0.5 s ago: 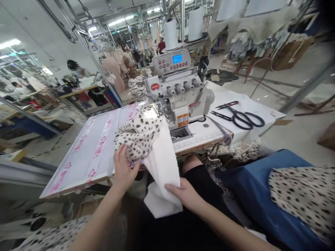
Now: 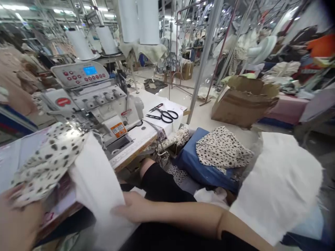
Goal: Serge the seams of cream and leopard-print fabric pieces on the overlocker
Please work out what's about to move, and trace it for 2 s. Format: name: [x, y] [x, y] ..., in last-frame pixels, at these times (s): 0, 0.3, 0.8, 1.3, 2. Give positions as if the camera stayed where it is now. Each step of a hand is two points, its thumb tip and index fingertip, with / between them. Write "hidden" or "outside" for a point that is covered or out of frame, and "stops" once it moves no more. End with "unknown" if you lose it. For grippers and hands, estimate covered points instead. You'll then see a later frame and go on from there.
leopard-print fabric piece: [52, 176] [54, 183] [57, 195] [62, 189] [60, 192]
cream fabric piece: [99, 188] [100, 187] [100, 193] [102, 192] [103, 194]
right hand: [111, 213]/[107, 206] [111, 214]/[109, 207] [100, 236]/[97, 239] outside [99, 244]/[107, 239]

